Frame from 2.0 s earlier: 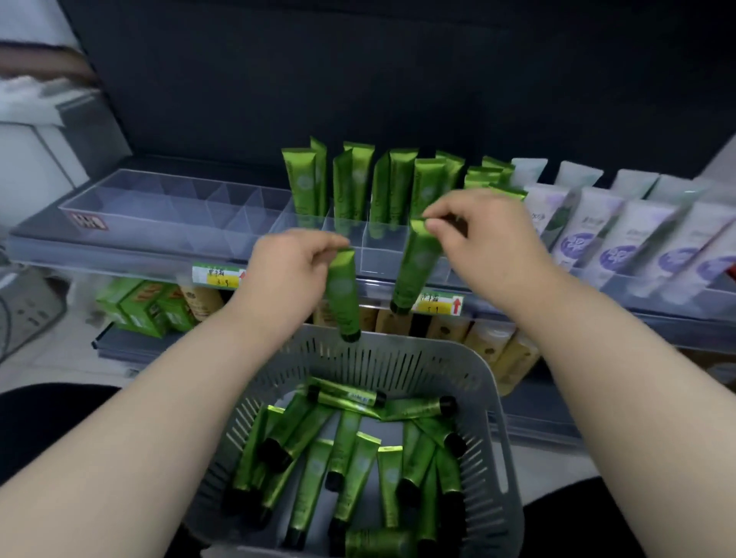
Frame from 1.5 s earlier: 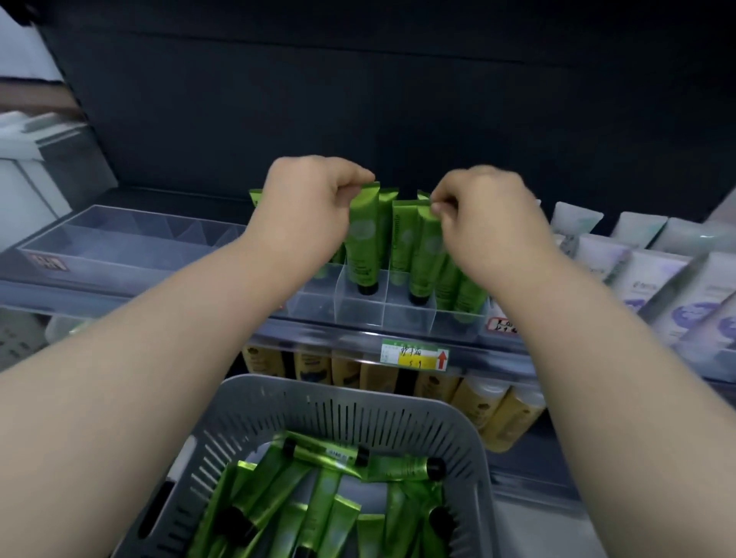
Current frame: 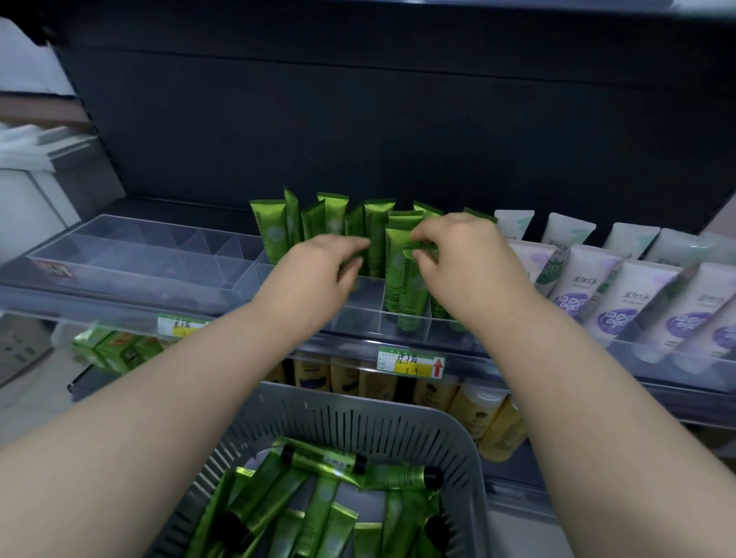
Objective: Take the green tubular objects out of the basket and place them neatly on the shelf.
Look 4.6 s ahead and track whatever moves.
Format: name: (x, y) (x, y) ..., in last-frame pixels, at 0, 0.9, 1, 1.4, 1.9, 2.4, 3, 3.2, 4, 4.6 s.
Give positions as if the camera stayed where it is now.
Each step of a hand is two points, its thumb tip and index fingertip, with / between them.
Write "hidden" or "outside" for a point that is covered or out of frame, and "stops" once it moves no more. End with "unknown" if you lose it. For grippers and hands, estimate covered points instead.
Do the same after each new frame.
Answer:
green tube with black cap: (415, 282) (376, 279) stops
green tube with black cap: (285, 533) (285, 533) (285, 533) (285, 533) (285, 533) (285, 533) outside outside (298, 523) (282, 533)
green tube with black cap: (367, 541) (367, 541) (367, 541) (367, 541) (367, 541) (367, 541) outside outside (328, 554) (331, 534)
left hand: (357, 257)/(369, 232) (264, 500)/(279, 459) (261, 516)/(272, 479) (273, 525)/(287, 492) (288, 526)/(309, 483) (287, 527)/(313, 485) (280, 528)/(296, 504) (276, 522)/(288, 492) (310, 477)/(305, 470) (290, 494)/(293, 480)
right hand: (417, 242)/(409, 226) (353, 512)/(353, 482) (367, 550)/(362, 522) (342, 554)/(345, 522) (340, 546)/(345, 510) (341, 541)/(346, 502) (329, 537)/(331, 524) (343, 553)/(339, 513) (325, 497)/(325, 492) (336, 495)/(336, 478)

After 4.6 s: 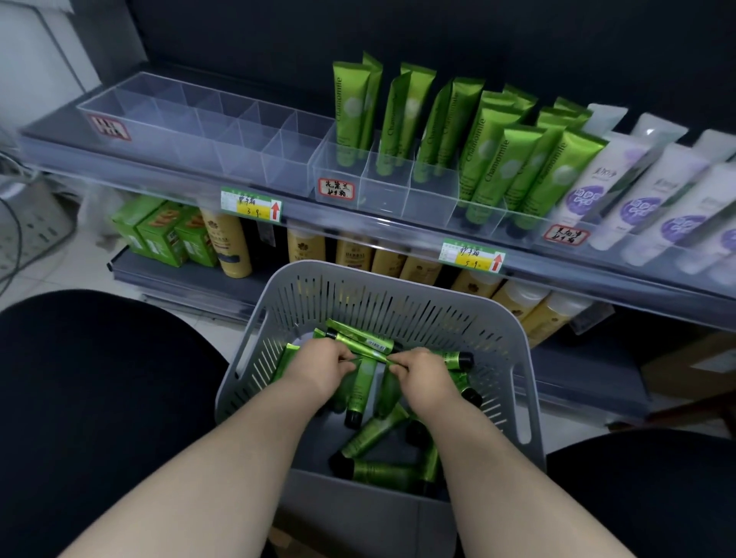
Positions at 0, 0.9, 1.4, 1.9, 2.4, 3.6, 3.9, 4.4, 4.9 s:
green tube with black cap: (343, 389) (425, 117) (430, 103) (433, 158) stops
green tube with black cap: (388, 391) (478, 110) (454, 158) stops
left hand: (353, 359)/(351, 350) (440, 62)/(443, 41) (445, 48)/(461, 20) (444, 115)/(449, 98) (421, 189)/(430, 155) (360, 342)/(366, 315) (325, 366)/(332, 355) (328, 387)/(326, 371) (357, 391)/(330, 365)
right hand: (393, 362)/(389, 352) (502, 39)/(482, 27) (479, 121)/(456, 104) (491, 110)/(461, 92) (461, 206)/(456, 163) (419, 394)/(423, 368) (407, 394)/(407, 375) (395, 407)/(396, 392) (393, 408)/(397, 399)

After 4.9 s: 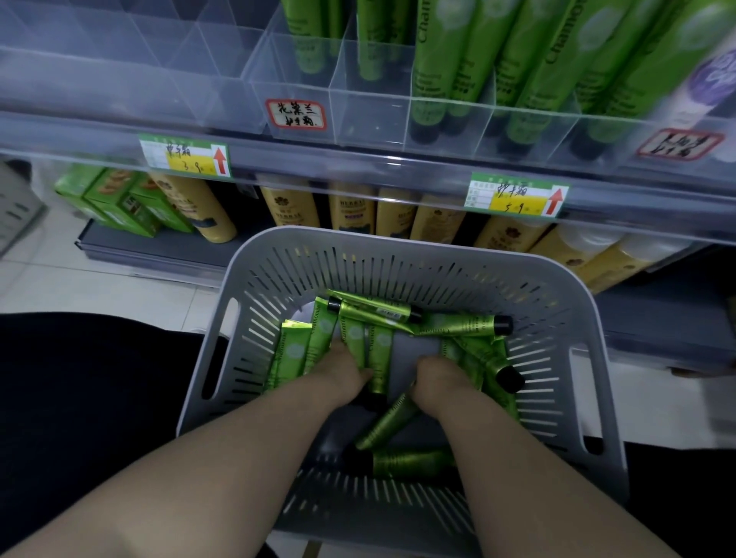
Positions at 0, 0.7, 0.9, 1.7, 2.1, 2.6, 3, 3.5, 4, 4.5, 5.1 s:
green tube with black cap: (354, 345) (359, 358) (368, 373) (357, 385) (342, 192) outside outside (347, 15) (362, 20) stops
green tube with black cap: (388, 422) (387, 433) (394, 434) (404, 396) (392, 242) hidden outside outside (404, 9) stops
left hand: (371, 369)/(338, 338) (387, 355)/(371, 352) (387, 354)/(365, 356) (369, 326)/(357, 328) (364, 124)/(376, 113) outside outside outside outside outside outside
right hand: (415, 385)/(419, 371) (392, 360)/(396, 363) (397, 341)/(401, 340) (416, 334)/(415, 335) (453, 180)/(443, 165) unknown

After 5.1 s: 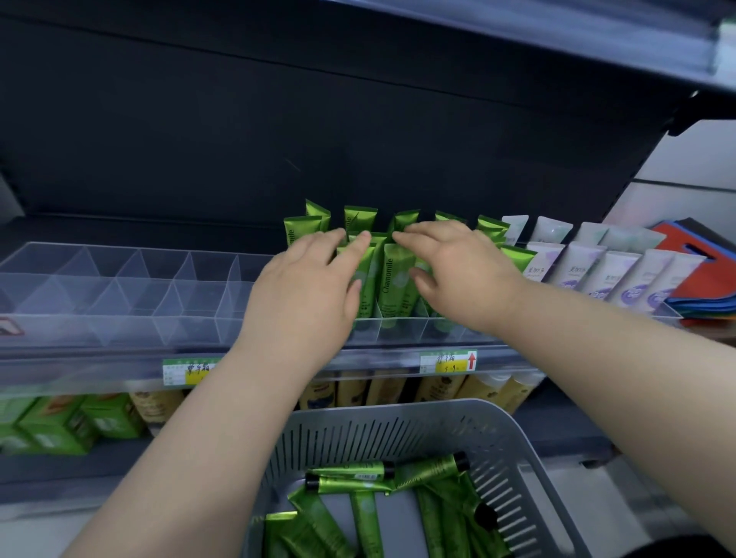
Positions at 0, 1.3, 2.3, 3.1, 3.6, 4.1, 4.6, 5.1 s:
green tube with black cap: outside outside outside (360, 522) (369, 415) (302, 308) (264, 273) (270, 259)
green tube with black cap: (367, 525) (367, 525) (381, 540) (408, 521) (430, 470) (382, 240) (317, 213) (315, 253)
left hand: (355, 277)/(361, 226) outside/(330, 536) (326, 554)/(321, 527) (369, 474)/(369, 483) (384, 380)/(398, 382) (310, 267)/(318, 257) (253, 218)/(256, 209) (261, 207)/(264, 200)
right hand: (409, 266)/(392, 224) outside/(418, 524) outside (401, 518)/(399, 510) (443, 456)/(439, 443) (400, 198)/(408, 193) (303, 166)/(305, 158) (297, 215)/(300, 208)

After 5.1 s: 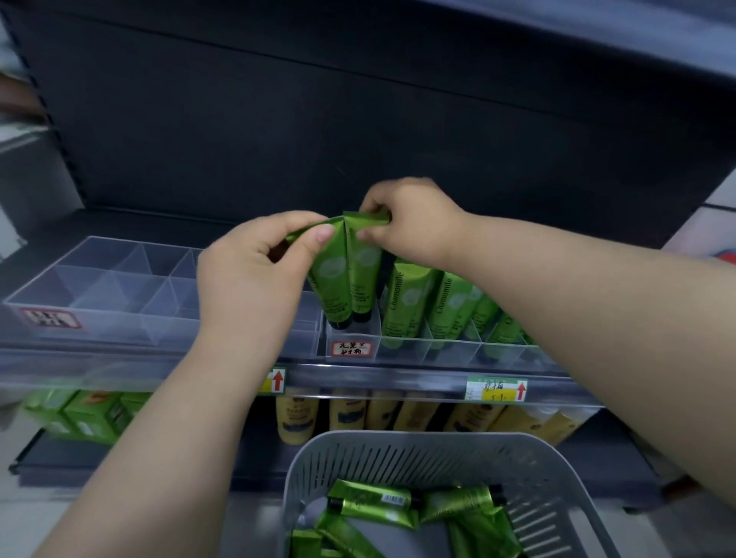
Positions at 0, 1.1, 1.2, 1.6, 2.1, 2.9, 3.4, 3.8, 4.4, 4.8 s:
green tube with black cap: (330, 273) (357, 294) stops
green tube with black cap: outside outside outside outside outside outside outside outside (427, 371) (273, 194)
green tube with black cap: (511, 549) (511, 549) (511, 549) (511, 549) (511, 549) (511, 549) outside outside (549, 393) (371, 145)
left hand: (333, 221)/(342, 214) (352, 260)/(361, 242) (364, 276)/(372, 260) (417, 472)/(416, 436) outside/(432, 516) outside outside outside (441, 335)/(424, 318) (297, 192)/(286, 164)
right hand: (357, 227)/(358, 219) (415, 259)/(384, 246) (418, 309)/(390, 286) (467, 461)/(447, 413) outside/(502, 532) outside/(492, 522) outside outside (524, 343)/(476, 345) (369, 120)/(374, 119)

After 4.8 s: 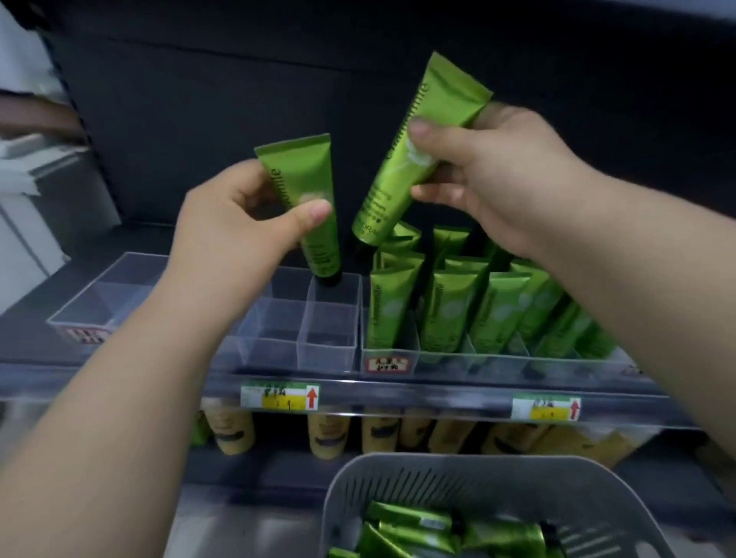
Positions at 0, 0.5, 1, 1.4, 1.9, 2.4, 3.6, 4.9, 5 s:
green tube with black cap: (309, 207) (302, 223) (325, 265) (325, 268) (324, 274) stops
green tube with black cap: (414, 150) (343, 196) (347, 250) (347, 252) (354, 255) (354, 255) (354, 255) hidden hidden
left hand: (334, 203)/(321, 174) (309, 209)/(297, 196) (323, 238)/(321, 215) (310, 229)/(319, 219) (350, 231)/(352, 200) (404, 437)/(402, 394) outside outside outside
right hand: (408, 122)/(413, 121) (333, 183)/(343, 173) (349, 217)/(343, 221) (346, 214)/(339, 215) (350, 239)/(338, 168) (488, 459)/(471, 355) outside outside/(511, 548) outside/(501, 556)

